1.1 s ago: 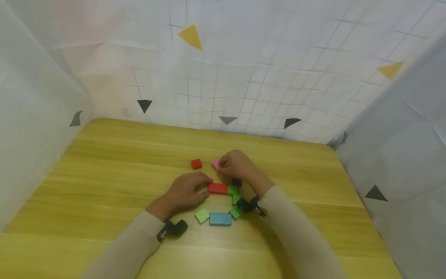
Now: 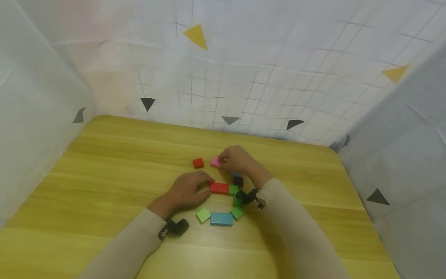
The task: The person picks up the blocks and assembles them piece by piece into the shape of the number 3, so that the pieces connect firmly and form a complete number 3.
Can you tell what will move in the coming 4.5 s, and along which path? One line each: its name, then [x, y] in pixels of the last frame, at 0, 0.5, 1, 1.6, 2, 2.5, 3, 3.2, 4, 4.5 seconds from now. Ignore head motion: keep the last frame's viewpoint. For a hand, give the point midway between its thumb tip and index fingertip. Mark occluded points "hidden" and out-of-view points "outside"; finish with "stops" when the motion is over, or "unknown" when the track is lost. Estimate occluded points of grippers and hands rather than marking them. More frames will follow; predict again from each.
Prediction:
right hand: [223, 165] [226, 164] [228, 165] [227, 163] [219, 160] [208, 158] [206, 160] [207, 160] [211, 160] [213, 161]

